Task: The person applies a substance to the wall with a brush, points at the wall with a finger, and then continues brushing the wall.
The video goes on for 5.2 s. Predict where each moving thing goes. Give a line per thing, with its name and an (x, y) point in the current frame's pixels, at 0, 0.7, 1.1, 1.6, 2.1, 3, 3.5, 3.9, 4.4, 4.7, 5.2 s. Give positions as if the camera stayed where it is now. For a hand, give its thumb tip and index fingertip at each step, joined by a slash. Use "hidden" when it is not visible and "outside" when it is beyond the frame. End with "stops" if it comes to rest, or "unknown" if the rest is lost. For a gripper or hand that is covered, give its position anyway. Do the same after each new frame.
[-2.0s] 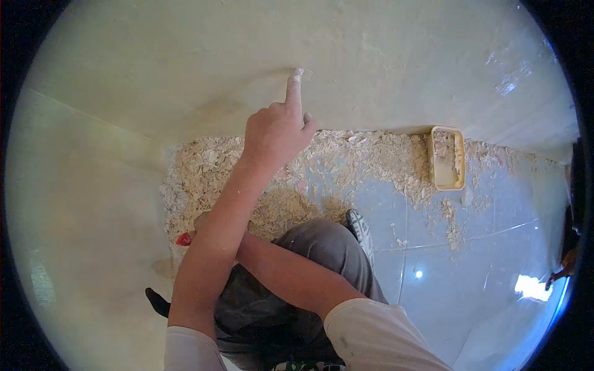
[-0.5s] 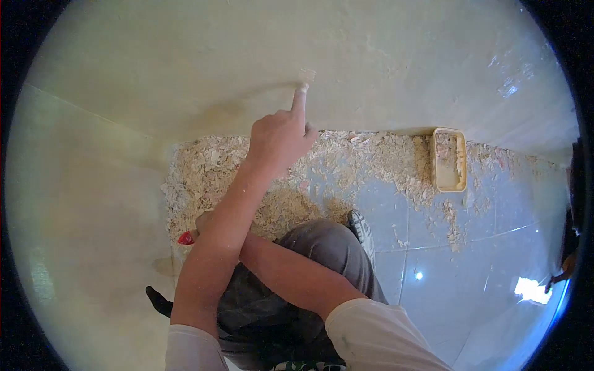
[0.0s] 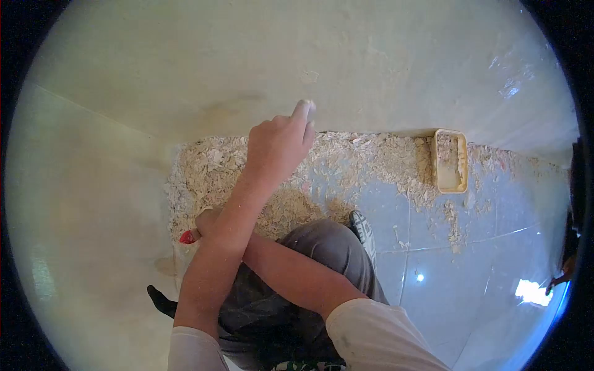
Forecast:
left hand: (309, 128)/(303, 109) (316, 115)/(303, 88) (314, 113)/(299, 85) (319, 116)/(299, 85) (336, 130)/(324, 94) (308, 105)/(310, 89) (301, 102)/(310, 88) (303, 104)/(308, 85) (324, 109)/(330, 86) (314, 113)/(316, 94) (309, 105)/(311, 86)

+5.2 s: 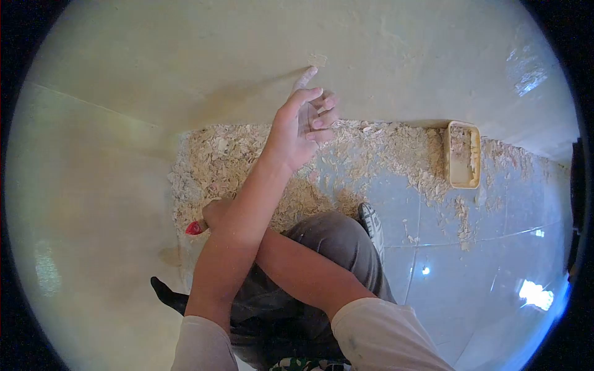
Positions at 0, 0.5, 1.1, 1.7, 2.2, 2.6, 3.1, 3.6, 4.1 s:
wide paintbrush with red-tipped handle: (199, 226) (198, 226) (194, 217) (290, 85) (320, 133) (302, 97) (346, 121) (447, 146) (338, 159)
left hand: (317, 90)/(320, 70) (319, 86)/(322, 69) (352, 181)/(334, 185) (157, 280)/(160, 277) (181, 274)/(178, 272) (187, 273)/(182, 271) (174, 280)/(174, 278) (180, 279)/(175, 275) (187, 274)/(180, 274)
right hand: (215, 227)/(219, 221) (216, 228)/(216, 223) (202, 228)/(203, 217) (277, 102)/(283, 84) (308, 143)/(315, 132) (296, 114)/(297, 102) (329, 109)/(335, 108) (486, 140)/(447, 141) (334, 173)/(336, 158)

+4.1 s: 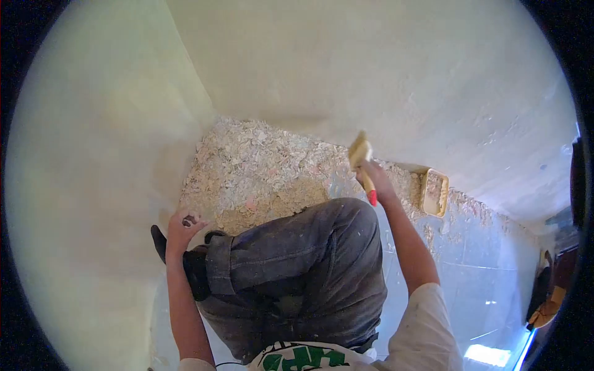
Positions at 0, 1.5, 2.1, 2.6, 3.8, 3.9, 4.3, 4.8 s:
wide paintbrush with red-tipped handle: (362, 164) (404, 175) (436, 213) (452, 205) (457, 205) (452, 211) (449, 221) (450, 224)
right hand: (358, 172)/(360, 164) (398, 173)/(399, 172) (459, 217)/(438, 219) (462, 194)/(450, 201) (469, 194)/(454, 205) (470, 207)/(453, 212) (464, 216)/(455, 213) (466, 227)/(458, 222)

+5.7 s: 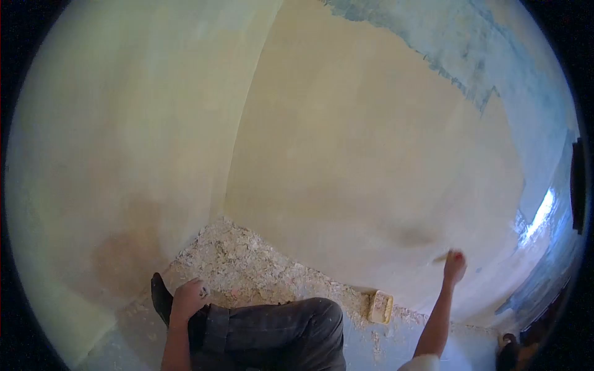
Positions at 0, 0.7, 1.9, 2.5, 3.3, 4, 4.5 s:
wide paintbrush with red-tipped handle: (445, 257) (347, 116) (462, 209) (409, 211) (365, 256) (462, 100) (458, 85)
right hand: (451, 251)/(453, 255) (328, 121)/(334, 119) (462, 218)/(463, 213) (398, 215)/(402, 213) (362, 253)/(366, 252) (469, 102)/(467, 104) (459, 85)/(460, 83)

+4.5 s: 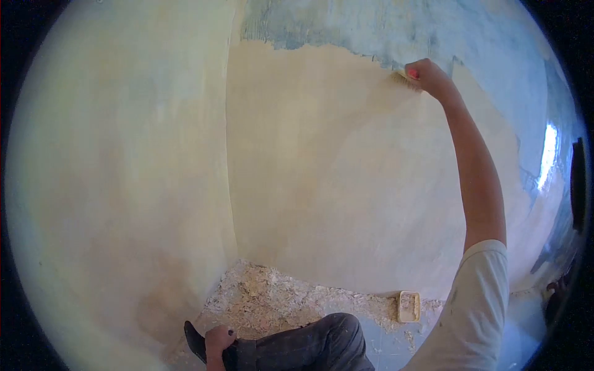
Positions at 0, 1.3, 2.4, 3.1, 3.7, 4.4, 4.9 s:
wide paintbrush with red-tipped handle: (409, 76) (405, 260) (303, 168) (301, 201) (396, 222) (283, 244) (354, 274)
right hand: (411, 76)/(411, 73) (415, 263)/(413, 260) (297, 183)/(300, 180) (302, 217)/(300, 209) (395, 238)/(396, 232) (279, 255)/(280, 253) (359, 273)/(356, 271)

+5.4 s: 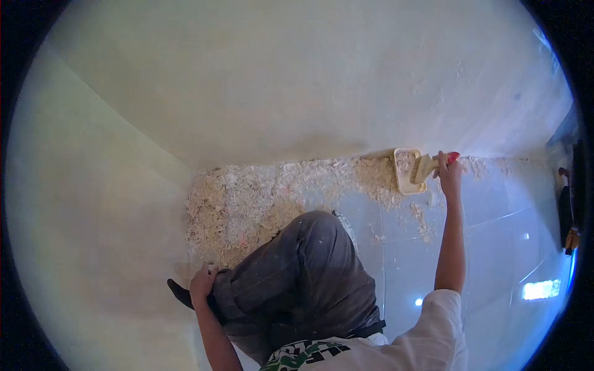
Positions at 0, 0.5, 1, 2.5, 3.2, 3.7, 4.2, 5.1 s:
wide paintbrush with red-tipped handle: (432, 164) (420, 175) (423, 169) (427, 183) (467, 125) (287, 69) hidden hidden
right hand: (442, 151)/(437, 159) (422, 160)/(429, 172) (431, 172)/(432, 172) (437, 187)/(431, 200) (470, 140)/(467, 150) (297, 100)/(308, 102) unknown

